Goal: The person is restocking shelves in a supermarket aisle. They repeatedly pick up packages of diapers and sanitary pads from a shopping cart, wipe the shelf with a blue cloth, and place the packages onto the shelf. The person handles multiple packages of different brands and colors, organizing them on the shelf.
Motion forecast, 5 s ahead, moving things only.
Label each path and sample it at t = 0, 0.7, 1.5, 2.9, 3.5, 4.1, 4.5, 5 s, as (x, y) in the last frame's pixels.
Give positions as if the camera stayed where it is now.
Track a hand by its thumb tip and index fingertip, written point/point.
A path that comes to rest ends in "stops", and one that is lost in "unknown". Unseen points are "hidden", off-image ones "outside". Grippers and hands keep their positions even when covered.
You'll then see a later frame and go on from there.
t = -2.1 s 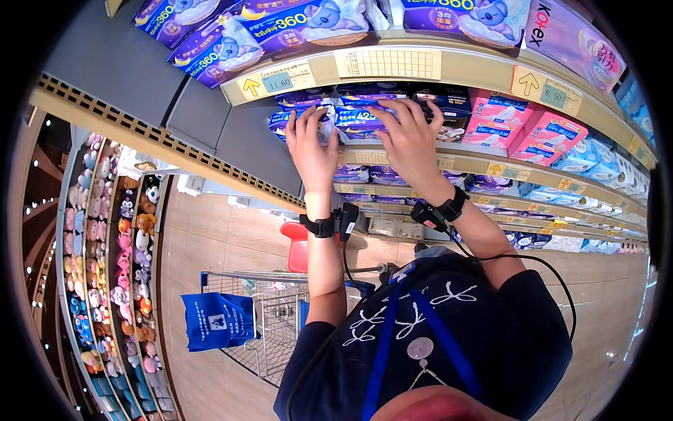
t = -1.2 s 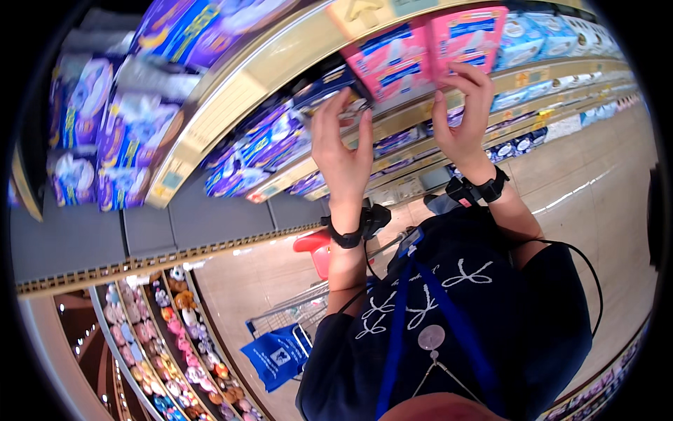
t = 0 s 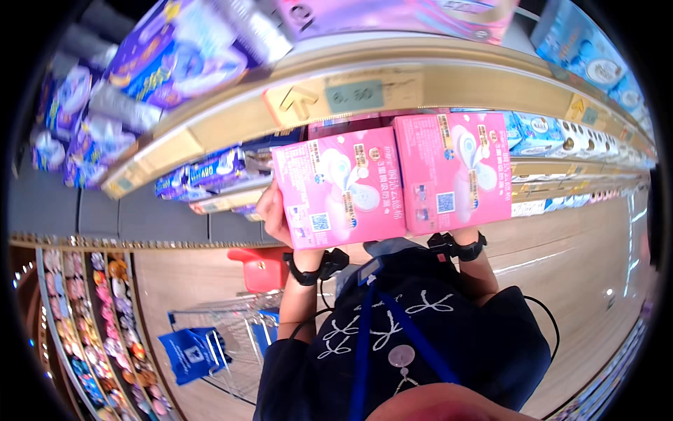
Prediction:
pink sanitary pad pack: (339, 187) (233, 381) (286, 352) (272, 373) stops
pink sanitary pad pack: (453, 172) (222, 355) (266, 342) (265, 349) stops
pink sanitary pad pack: (342, 125) (342, 125) (342, 125) (344, 126) (340, 135) (341, 156) (332, 162) (237, 324)
pink sanitary pad pack: (416, 150) (416, 150) (416, 150) (404, 124) (413, 126) (415, 139) (421, 145) (267, 276)
left hand: (334, 192)/(268, 190) (239, 387)/(224, 391) (281, 359)/(284, 361) (362, 152)/(358, 114) (352, 161)/(358, 134) (365, 190)/(367, 156) (349, 198)/(362, 180) (272, 332)/(246, 338)
right hand: (438, 178)/(463, 153) (236, 349)/(227, 331) (269, 336)/(278, 327) (411, 145)/(403, 105) (421, 151)/(402, 134) (420, 174)/(407, 150) (421, 181)/(408, 164) (298, 295)/(266, 307)

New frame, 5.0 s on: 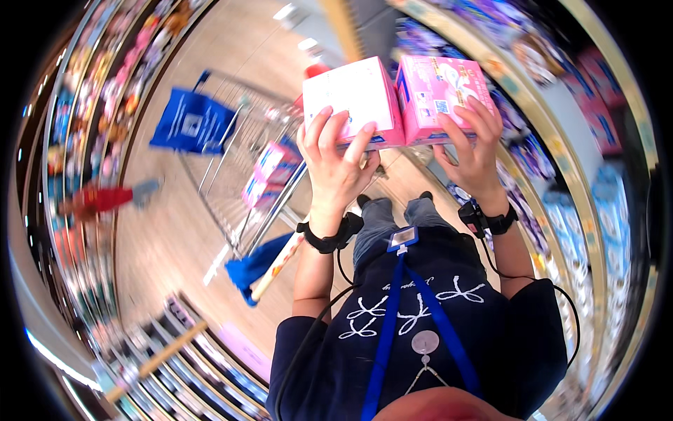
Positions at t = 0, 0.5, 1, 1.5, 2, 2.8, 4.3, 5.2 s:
pink sanitary pad pack: (352, 103) (239, 181) stops
pink sanitary pad pack: (444, 99) (256, 159) (255, 155) stops
blue cleaning cloth: (256, 265) (256, 265) (256, 265) (251, 267) (255, 224) (532, 110) (553, 149) (525, 126)
left hand: (369, 147)/(371, 121) (247, 196)/(225, 171) (245, 198)/(230, 181) (237, 283)/(222, 279) (271, 250)/(225, 211) (528, 145)/(533, 81) (551, 89)/(567, 73) (526, 165)/(525, 114)
right hand: (444, 142)/(440, 117) (270, 164)/(239, 149) (258, 168)/(240, 161) (257, 273)/(235, 266) (246, 221)/(219, 215) (530, 135)/(568, 116) (553, 118)/(559, 101) (540, 152)/(553, 130)

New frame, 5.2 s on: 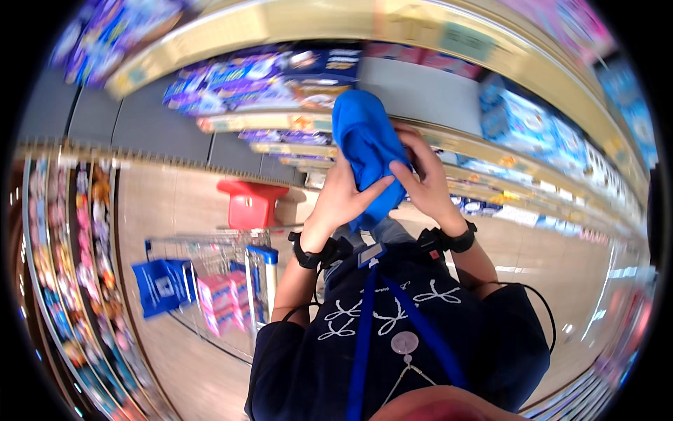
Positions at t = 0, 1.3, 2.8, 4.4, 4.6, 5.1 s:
pink sanitary pad pack: (220, 319) (220, 319) (207, 354) (343, 168) (316, 157) (277, 170)
pink sanitary pad pack: (214, 292) (214, 292) (214, 310) (435, 162) (439, 131) (410, 83)
blue cleaning cloth: (368, 147) (244, 386) (254, 376) stops
left hand: (390, 187)/(360, 139) (271, 384)/(250, 378) (228, 364)/(188, 354) (331, 213)/(283, 129) (311, 197)/(255, 127) (285, 210)/(221, 154)
right hand: (385, 174)/(388, 137) (271, 342)/(264, 342) (248, 324)/(210, 286) (451, 204)/(455, 144) (450, 186)/(480, 140) (421, 109)/(442, 75)

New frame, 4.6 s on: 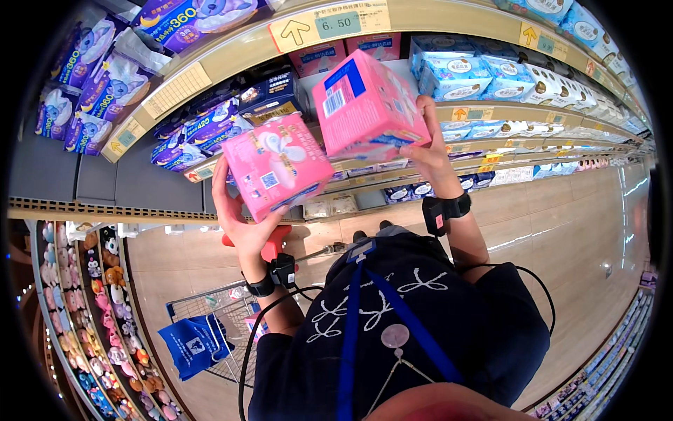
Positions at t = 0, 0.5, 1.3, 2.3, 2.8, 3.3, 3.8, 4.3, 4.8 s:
pink sanitary pad pack: (258, 327) (258, 327) (258, 327) (258, 327) (258, 327) (258, 327) (266, 365) (248, 372) (176, 414)
pink sanitary pad pack: (260, 328) (260, 328) (260, 328) (260, 328) (260, 328) (260, 328) (265, 325) (256, 326) (225, 279)
pink sanitary pad pack: (278, 166) (253, 189) (339, 139) (329, 72) (322, 70) stops
pink sanitary pad pack: (370, 108) (338, 83) (328, 104) stops
left hand: (287, 203)/(225, 159) (269, 222)/(206, 190) (357, 173)/(302, 104) (321, 93)/(290, 78) (287, 123)/(268, 110) (258, 324)/(246, 324) (269, 342)/(276, 346) (263, 351)/(265, 348) (243, 371)/(201, 359)
right hand: (401, 150)/(413, 102) (358, 101)/(363, 65) (362, 176)/(374, 95) (357, 84)/(369, 55) (370, 94)/(375, 82) (257, 287)/(252, 287) (254, 328)/(259, 311) (252, 327)/(251, 308) (254, 273)/(225, 237)

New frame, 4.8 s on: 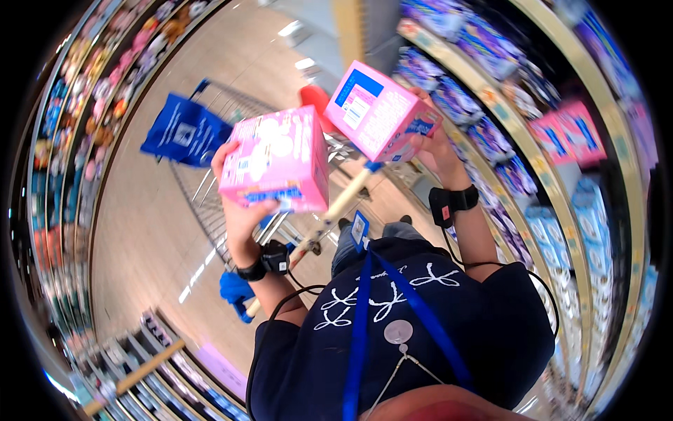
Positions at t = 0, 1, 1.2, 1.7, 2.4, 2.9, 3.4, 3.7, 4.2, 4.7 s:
pink sanitary pad pack: (276, 160) (550, 217) (550, 214) (550, 193) (551, 176) (576, 199) (584, 206) (595, 200) (591, 174) (597, 176)
pink sanitary pad pack: (381, 113) (567, 190) (583, 194) (585, 187) (579, 169) (574, 182) stops
left hand: (278, 202)/(232, 143) (513, 231)/(556, 182) (518, 224)/(558, 188) (526, 200)/(561, 165) (530, 189)/(556, 144) (558, 215)/(603, 173) (560, 212)/(593, 182) (569, 190)/(583, 164) (567, 154)/(578, 143) (417, 135)/(417, 120)
right hand: (408, 141)/(408, 91) (546, 214)/(580, 206) (562, 212)/(591, 214) (568, 200)/(597, 195) (568, 186)/(590, 178) (547, 207)/(589, 204) (559, 223)/(591, 225) (581, 218)/(600, 230) (592, 186)/(607, 193) (500, 149)/(502, 143)

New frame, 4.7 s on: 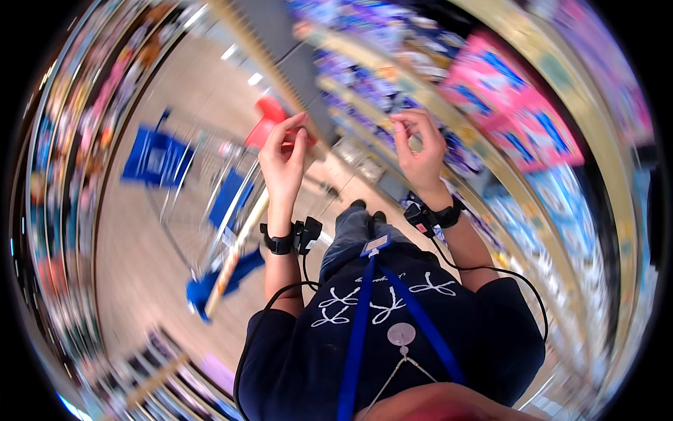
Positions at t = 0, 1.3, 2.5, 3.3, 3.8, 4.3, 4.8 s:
wire shopping cart: (205, 200) (243, 305) (415, 397) (485, 376) stops
stack of light blue sanitary pad packs: (557, 200) (557, 200) (557, 200) (556, 181) (549, 173) (545, 166) (546, 164)
stack of light blue sanitary pad packs: (576, 242) (576, 242) (576, 242) (576, 225) (569, 214) stops
left hand: (301, 134)/(300, 119) (276, 311)/(277, 314) (400, 313)/(399, 306) (539, 192)/(571, 176) (536, 196)/(563, 173) (528, 191)/(558, 167) (528, 193)/(555, 165)
right hand: (396, 126)/(395, 119) (325, 246)/(333, 245) (467, 289)/(466, 283) (564, 231)/(589, 219) (557, 222)/(586, 206) (558, 232)/(574, 200) (556, 229)/(573, 200)

